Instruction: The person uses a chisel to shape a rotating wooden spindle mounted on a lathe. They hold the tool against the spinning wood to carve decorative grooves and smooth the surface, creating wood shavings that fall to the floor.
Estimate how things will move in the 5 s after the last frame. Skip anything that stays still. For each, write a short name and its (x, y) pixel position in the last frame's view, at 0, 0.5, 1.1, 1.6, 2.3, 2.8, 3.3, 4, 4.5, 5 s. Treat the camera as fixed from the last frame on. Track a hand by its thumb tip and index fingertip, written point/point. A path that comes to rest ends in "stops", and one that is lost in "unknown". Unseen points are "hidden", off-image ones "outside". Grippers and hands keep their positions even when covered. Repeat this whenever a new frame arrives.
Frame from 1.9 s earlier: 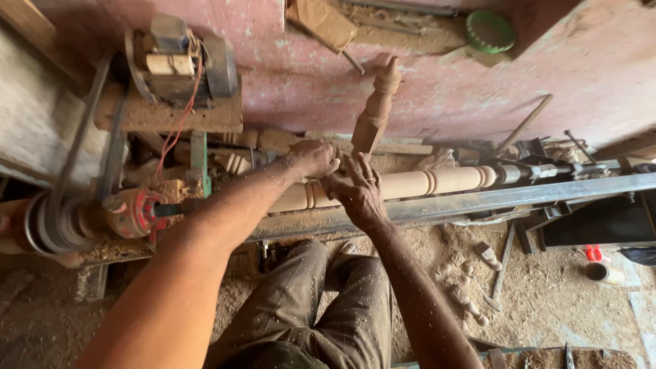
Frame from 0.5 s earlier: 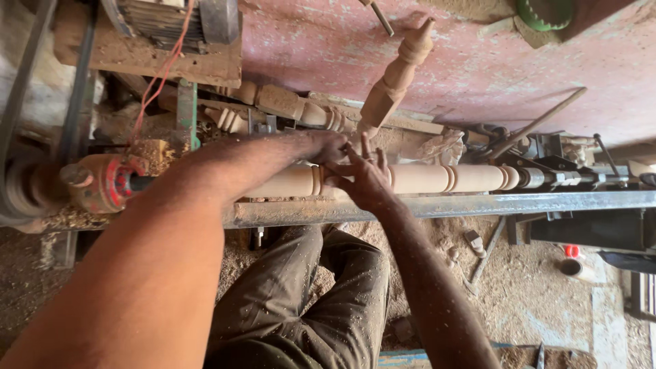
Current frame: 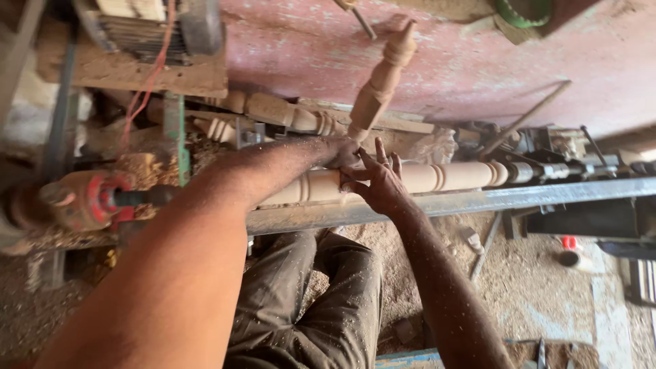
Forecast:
reddish-brown sandpaper strip: (354, 161) (383, 161) (312, 165) (325, 174) (377, 176) (416, 176) (438, 208) (371, 325) (383, 313) (403, 182)
left hand: (359, 160)/(349, 163) (392, 157)/(378, 155) (339, 134)/(308, 142) (349, 152)/(331, 163) (395, 162)/(379, 164) (431, 160)/(410, 162) (442, 159)/(432, 172) (337, 305)/(335, 301) (367, 261)/(340, 270) (419, 145)/(397, 146)
right hand: (345, 190)/(340, 178) (395, 177)/(386, 165) (320, 189)/(312, 170) (328, 197)/(321, 168) (389, 193)/(381, 181) (429, 191)/(422, 170) (455, 258)/(441, 246) (416, 345)/(409, 319) (421, 355)/(417, 327) (430, 229)/(425, 193)

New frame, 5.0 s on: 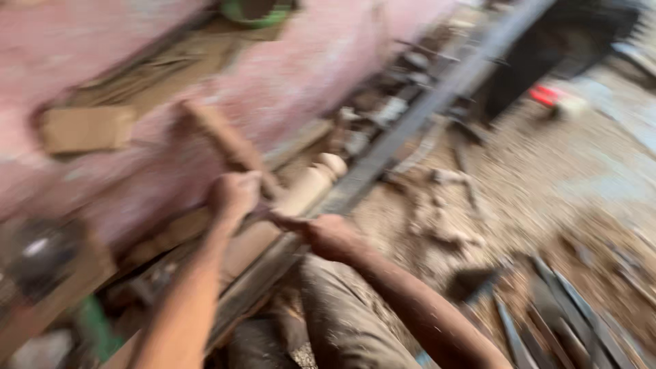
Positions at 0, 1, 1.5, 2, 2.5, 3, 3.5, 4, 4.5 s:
reddish-brown sandpaper strip: (263, 214) (338, 164) (346, 162) (349, 165) (349, 161) (353, 161) (352, 157) (326, 140) (339, 150)
left hand: (258, 172)/(248, 184) (326, 171)/(318, 169) (350, 160)/(343, 162) (355, 161)/(343, 163) (358, 159)/(343, 153) (355, 156)/(347, 156) (351, 147)/(340, 150) (307, 137)/(310, 137) (328, 154)/(342, 141)
right hand: (312, 235)/(276, 215) (352, 179)/(329, 161) (358, 171)/(338, 159) (356, 169)/(333, 158) (358, 168)/(337, 150) (359, 170)/(337, 148) (358, 165)/(347, 159) (350, 153)/(335, 148) (357, 162)/(337, 154)

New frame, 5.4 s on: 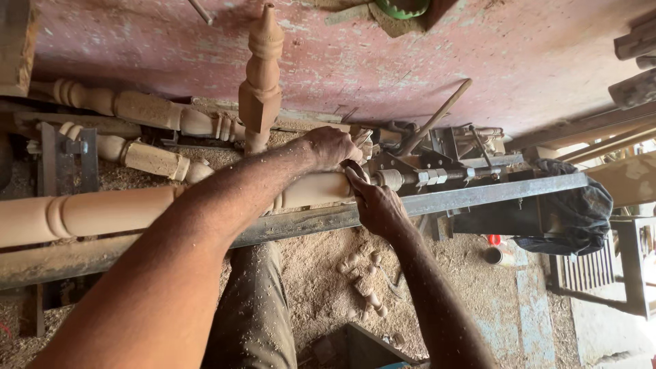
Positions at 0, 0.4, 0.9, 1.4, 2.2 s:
reddish-brown sandpaper strip: (353, 169) (359, 168) (366, 172) (361, 173) (351, 169)
left hand: (344, 161)/(357, 161) (349, 158)/(356, 157) (346, 175)/(354, 172) (345, 159)/(340, 151) (338, 165)/(349, 163)
right hand: (358, 189)/(347, 166) (378, 192)/(378, 157) (395, 190)/(388, 188) (364, 193)/(359, 175) (358, 187)/(345, 167)

